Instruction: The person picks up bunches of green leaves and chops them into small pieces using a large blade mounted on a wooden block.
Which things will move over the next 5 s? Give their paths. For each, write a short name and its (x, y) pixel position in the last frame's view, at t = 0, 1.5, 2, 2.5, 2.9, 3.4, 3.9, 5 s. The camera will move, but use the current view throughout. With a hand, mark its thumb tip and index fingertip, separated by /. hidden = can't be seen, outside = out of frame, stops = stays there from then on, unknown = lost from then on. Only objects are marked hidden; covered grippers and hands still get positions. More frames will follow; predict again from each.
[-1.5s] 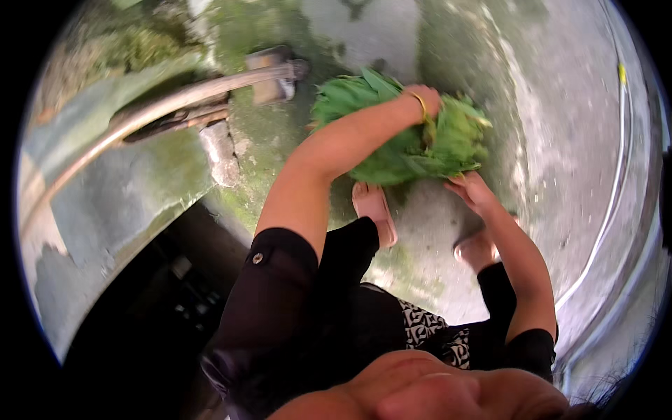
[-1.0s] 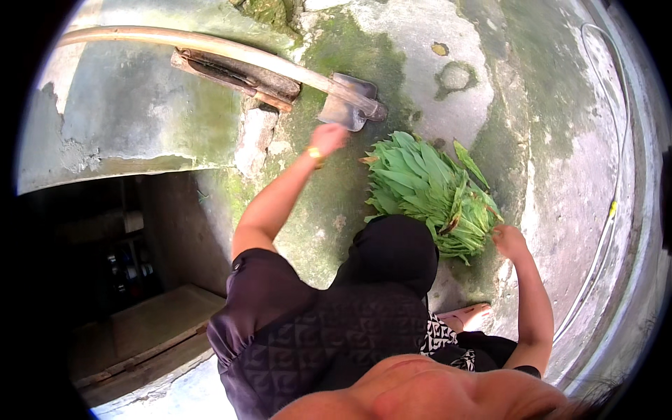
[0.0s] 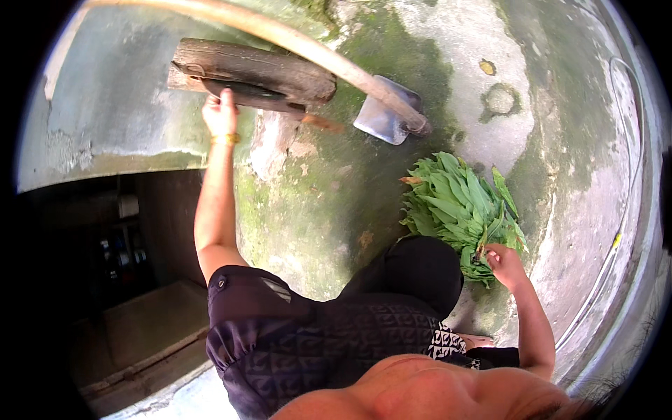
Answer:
chopping blade mounted on wooden block: (254, 79) (273, 198) (291, 248) (557, 289) (613, 303) (558, 323) (555, 315) (551, 298)
left hand: (227, 89)/(230, 98) (222, 196)/(235, 193) (225, 213)/(227, 207) (614, 223)/(592, 237) (628, 301)/(626, 288) (575, 303)/(571, 298) (572, 279)/(571, 268) (491, 238)/(496, 226)
right hand: (490, 258)/(488, 250) (491, 271)/(487, 262) (499, 286)/(497, 270) (514, 329)/(527, 302) (533, 315)/(549, 289) (508, 333)/(509, 333) (529, 315)/(524, 318) (518, 317)/(518, 317)

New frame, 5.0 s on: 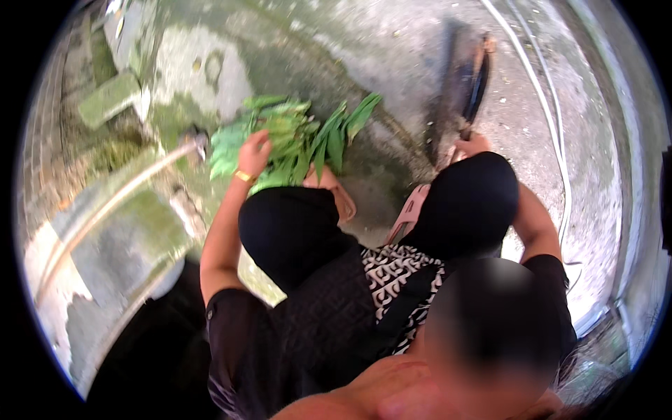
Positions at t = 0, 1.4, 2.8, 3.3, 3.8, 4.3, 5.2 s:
chopping blade mounted on wooden block: (464, 89) (412, 69) (411, 58) stops
small handful of loose green leaves: (338, 131) (345, 133) (244, 158) (232, 196) (232, 196) (232, 187) hidden
left hand: (268, 142)/(265, 132) (348, 128)/(334, 127) (252, 144)/(253, 134) (280, 162)/(288, 139) (298, 156)/(291, 129) (239, 189)/(222, 198) (301, 165)/(290, 139)
right hand: (457, 141)/(465, 140) (417, 89)/(428, 74) (335, 103)/(333, 105) (365, 117)/(365, 111) (356, 132)/(355, 124) (355, 129)/(354, 122) (356, 139)/(356, 132)

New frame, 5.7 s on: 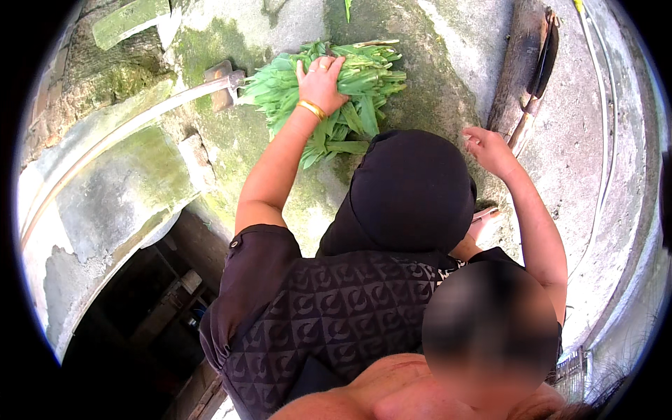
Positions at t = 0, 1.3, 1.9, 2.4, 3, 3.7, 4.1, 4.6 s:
chopping blade mounted on wooden block: (526, 68) (526, 68) (526, 68) (526, 68) (526, 68) (526, 68) (523, 77) (535, 83)
large bundle of green leaves: (323, 94) (355, 30) stops
bunch of long green leaves: hidden (424, 102) (423, 109) (427, 86) (410, 72) (482, 118) (460, 40) (468, 35)
left hand: (345, 97)/(342, 59) (412, 115)/(438, 57) (436, 111)/(444, 74) (449, 74)/(452, 54) (427, 58)/(436, 42) (511, 118)/(517, 98) (495, 62)/(501, 36) (503, 70)/(509, 47)
right hand: (468, 144)/(466, 134) (442, 92)/(437, 70) (443, 85)/(433, 76) (495, 78)/(473, 72) (543, 75)/(519, 68) (551, 66)/(554, 58) (493, 145)/(504, 142) (517, 162)/(536, 144)

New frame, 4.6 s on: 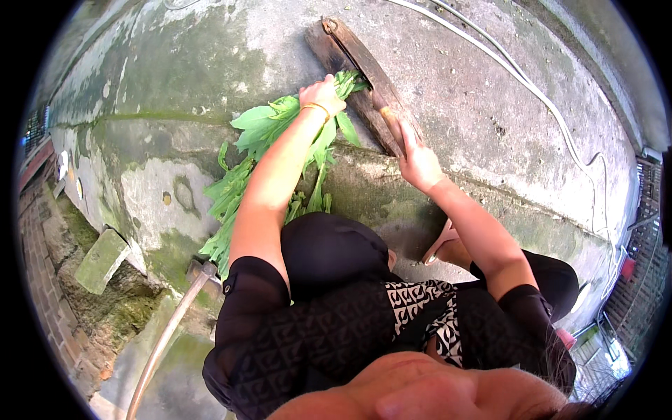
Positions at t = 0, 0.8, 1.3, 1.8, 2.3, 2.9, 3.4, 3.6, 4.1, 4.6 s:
bunch of long green leaves: (299, 113) (303, 115) (301, 111) (305, 104) (299, 98) (301, 101) (296, 102) (307, 101) (302, 101) (300, 103)
left hand: (341, 105)/(328, 86) (347, 102)/(331, 84) (345, 96)/(331, 78) (352, 93)/(339, 77) (346, 82)/(333, 64) (348, 82)/(336, 64) (346, 82)/(335, 63) (350, 79)/(339, 63) (349, 82)/(336, 64) (345, 80)/(328, 63)
right hand: (409, 153)/(406, 125) (427, 107)/(424, 92) (417, 149)/(416, 128) (411, 148)/(411, 120) (414, 128)/(410, 92) (417, 122)/(411, 90) (405, 147)/(403, 118) (421, 93)/(411, 72) (420, 132)/(412, 96) (419, 139)/(412, 106)

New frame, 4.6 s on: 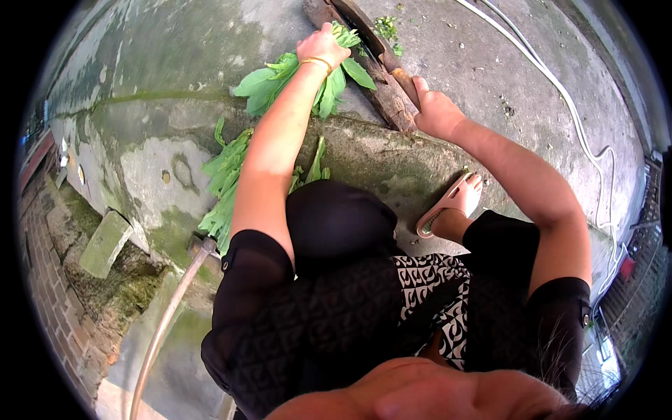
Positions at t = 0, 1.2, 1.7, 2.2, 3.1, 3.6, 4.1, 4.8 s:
chopping blade mounted on wooden block: (368, 58) (369, 50) (364, 46) (366, 52) (366, 51) (362, 47) (371, 41) (377, 44)
bunch of long green leaves: (299, 73) (308, 85) (317, 86) (317, 75) (299, 71) (297, 66) (311, 66) (315, 66)
left hand: (347, 50)/(329, 32) (343, 65)/(325, 40) (365, 73)/(350, 51) (353, 53)/(334, 31) (349, 49)/(334, 35) (348, 41)/(339, 27) (356, 44)/(339, 29) (365, 42)/(342, 24)
right hand: (424, 114)/(418, 78) (409, 109)/(416, 95) (401, 103)/(394, 113) (421, 117)/(425, 104) (387, 132)/(390, 93) (415, 80)/(409, 50) (423, 30)/(422, 20) (423, 33)/(423, 23)

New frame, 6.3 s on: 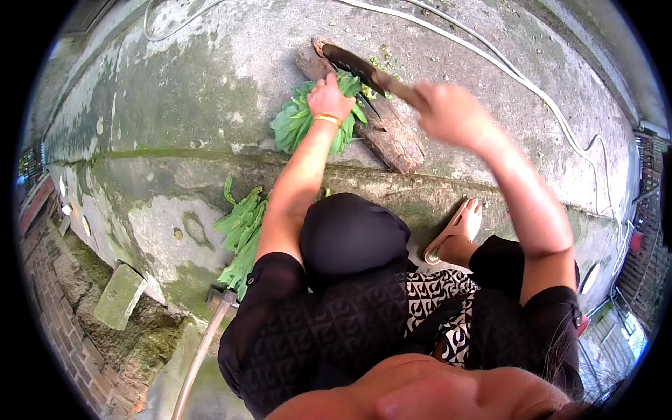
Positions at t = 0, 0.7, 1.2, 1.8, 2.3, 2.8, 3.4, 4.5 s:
bunch of long green leaves: (317, 113) (320, 110) (312, 113) (314, 112) (318, 113) (324, 112) (333, 112) (330, 120)
left hand: (351, 96)/(333, 75) (355, 94)/(334, 77) (347, 95)/(329, 79) (359, 85)/(334, 71) (356, 107)/(332, 74) (354, 94)/(335, 77) (358, 96)/(338, 78) (362, 101)/(334, 76)
right hand: (427, 115)/(420, 102) (424, 89)/(423, 81) (413, 168)/(415, 150) (413, 94)/(391, 66) (412, 168)/(412, 146) (427, 103)/(422, 93) (431, 95)/(420, 81) (419, 160)/(417, 135)

